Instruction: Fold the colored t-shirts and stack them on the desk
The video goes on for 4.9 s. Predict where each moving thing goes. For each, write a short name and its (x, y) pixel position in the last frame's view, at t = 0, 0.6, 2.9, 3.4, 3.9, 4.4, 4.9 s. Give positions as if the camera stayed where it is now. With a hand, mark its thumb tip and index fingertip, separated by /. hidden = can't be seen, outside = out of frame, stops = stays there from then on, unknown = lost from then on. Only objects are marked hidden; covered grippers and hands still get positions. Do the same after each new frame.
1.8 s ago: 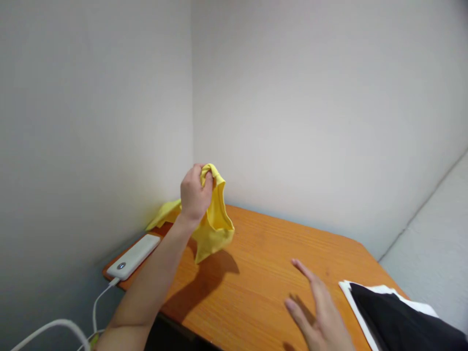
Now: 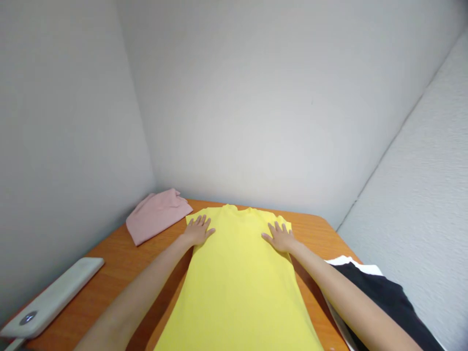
yellow t-shirt: (238, 278) (237, 294) (216, 299) (213, 298) (214, 274) (214, 284) (217, 286)
left hand: (213, 230)/(211, 221) (208, 227)/(202, 215) unknown
right hand: (264, 235)/(270, 225) (271, 236)/(278, 223) (201, 192)/(205, 192) (201, 224)/(208, 213) (201, 228)/(213, 215) (193, 246)/(205, 230) outside/(155, 340)

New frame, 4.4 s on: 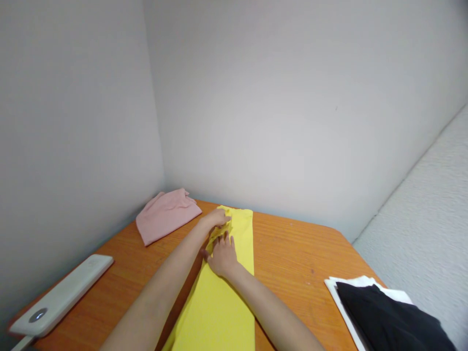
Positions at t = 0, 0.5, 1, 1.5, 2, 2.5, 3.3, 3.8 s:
yellow t-shirt: (223, 292) (226, 309) outside hidden outside (240, 323) (241, 325) hidden
left hand: (228, 219)/(225, 216) (232, 235)/(228, 223) (169, 308)/(168, 316) outside (200, 273)/(201, 259) (216, 241)/(208, 237) (216, 245)/(204, 237) (284, 235)/(264, 224)
right hand: (203, 250)/(216, 234) outside outside outside (272, 268)/(273, 270) (258, 325)/(267, 327) (250, 323)/(271, 316) outside

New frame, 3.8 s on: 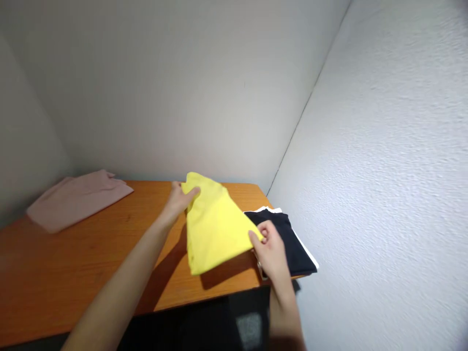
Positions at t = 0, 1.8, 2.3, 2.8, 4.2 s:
yellow t-shirt: (216, 226) (171, 215) stops
pink t-shirt: (79, 199) (73, 199) (117, 218) (191, 284) outside
left hand: (198, 188)/(185, 184) (127, 201)/(122, 192) (144, 234)/(142, 239) (122, 263)/(116, 272) outside/(154, 344)

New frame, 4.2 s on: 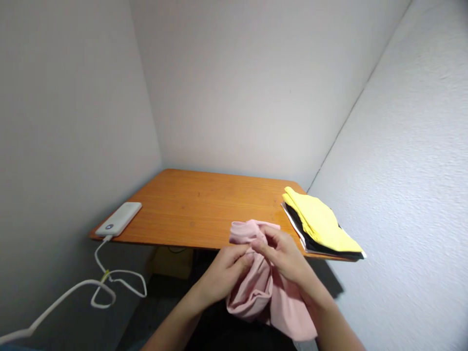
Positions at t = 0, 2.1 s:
pink t-shirt: (262, 283) (231, 186)
left hand: (248, 248)/(247, 242) (154, 124)/(145, 117)
right hand: (254, 240)/(258, 247) (310, 126)/(309, 124)

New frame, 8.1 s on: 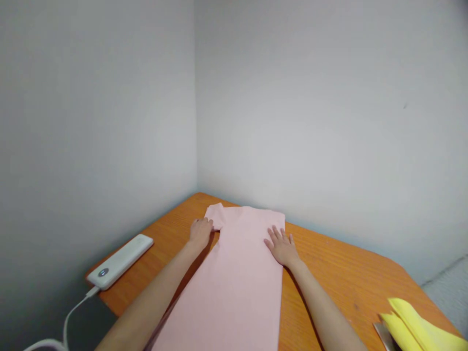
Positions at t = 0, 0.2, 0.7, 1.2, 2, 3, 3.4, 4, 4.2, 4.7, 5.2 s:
pink t-shirt: (234, 283) (236, 279) (238, 266) (233, 279) (231, 286) (238, 289) (232, 284) (229, 306) (234, 327) (231, 313) (224, 334)
left hand: (210, 228)/(212, 229) (211, 224)/(208, 224) (216, 210)/(212, 206) (216, 204)/(213, 204) (243, 237)/(245, 223) (228, 242)/(239, 234) (226, 250)/(236, 239) (231, 249)/(237, 237) (234, 250)/(237, 231) outside outside
right hand: (266, 241)/(270, 230) (260, 230)/(264, 225) (234, 223)/(241, 212) (219, 237)/(230, 225) (233, 271)/(233, 255) (241, 227)/(245, 219) (238, 222)/(243, 214) (236, 221)/(240, 211) (258, 270)/(258, 254) outside outside

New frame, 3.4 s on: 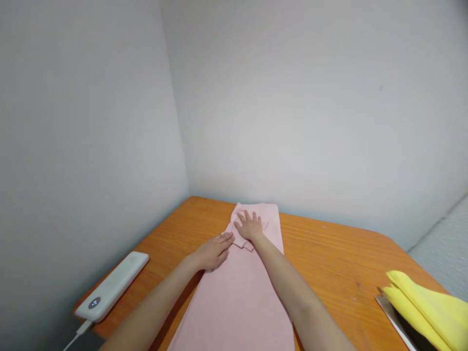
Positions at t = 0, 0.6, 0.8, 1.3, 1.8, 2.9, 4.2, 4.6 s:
pink t-shirt: (238, 288) (238, 311) (245, 334) (240, 318) (236, 343) outside (403, 246) outside
left hand: (227, 254)/(235, 240) (232, 251)/(237, 238) (235, 253)/(236, 233) outside outside outside (390, 225)/(379, 233) outside
right hand: (235, 222)/(239, 214) (233, 222)/(237, 211) (262, 270)/(260, 253) outside outside unknown

